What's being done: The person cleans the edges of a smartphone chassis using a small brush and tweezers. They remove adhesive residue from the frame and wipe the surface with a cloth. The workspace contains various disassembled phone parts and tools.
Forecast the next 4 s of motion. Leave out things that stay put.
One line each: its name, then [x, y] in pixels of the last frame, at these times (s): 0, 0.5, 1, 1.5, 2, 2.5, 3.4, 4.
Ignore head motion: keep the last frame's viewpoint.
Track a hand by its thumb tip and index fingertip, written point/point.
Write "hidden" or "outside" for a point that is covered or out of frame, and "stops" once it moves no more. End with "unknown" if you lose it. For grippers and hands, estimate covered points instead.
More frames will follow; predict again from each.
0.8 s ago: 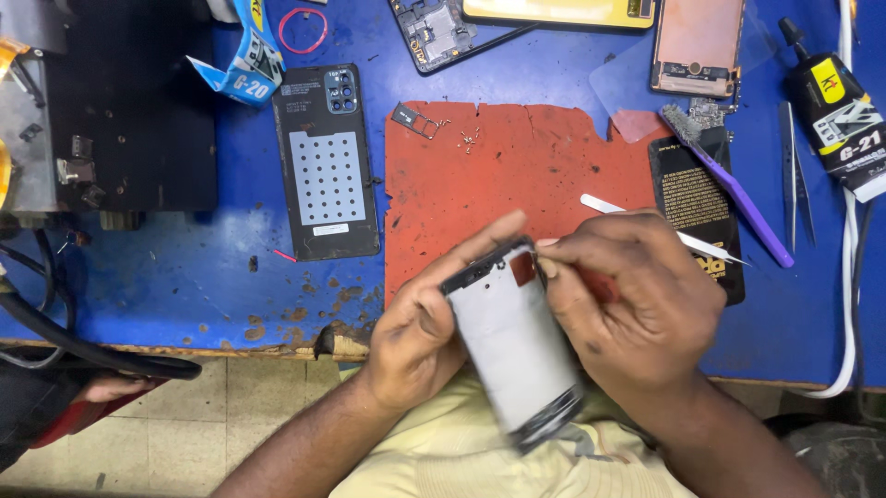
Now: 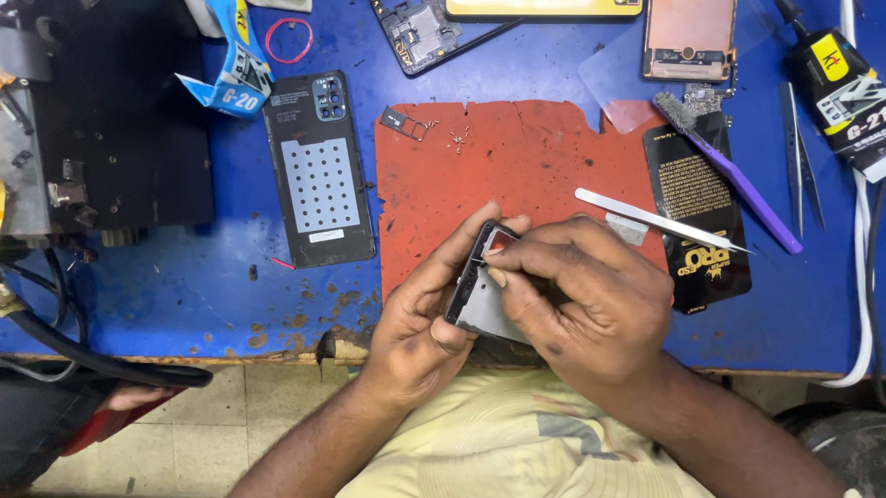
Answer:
smartphone chassis with black frame and silver plate: [496, 302] [496, 299] [496, 300] [489, 275] [509, 269] [505, 269] [478, 369] [477, 376]
small thin metal scraper: [479, 261] [499, 235] [502, 231] [470, 277] [461, 298] [453, 313] [429, 267] [429, 276]
left hand: [452, 330]/[492, 212] [457, 334]/[490, 220] [460, 333]/[493, 218] [455, 325]/[489, 209] [441, 327]/[487, 209] [441, 331]/[485, 207] [396, 287]/[480, 208] [394, 271]/[491, 218]
right hand: [505, 267]/[505, 246] [520, 244]/[523, 225] [524, 240]/[531, 229] [498, 286]/[496, 268] [464, 311]/[478, 296] [460, 322]/[471, 309] [455, 282]/[456, 256] [451, 287]/[448, 265]

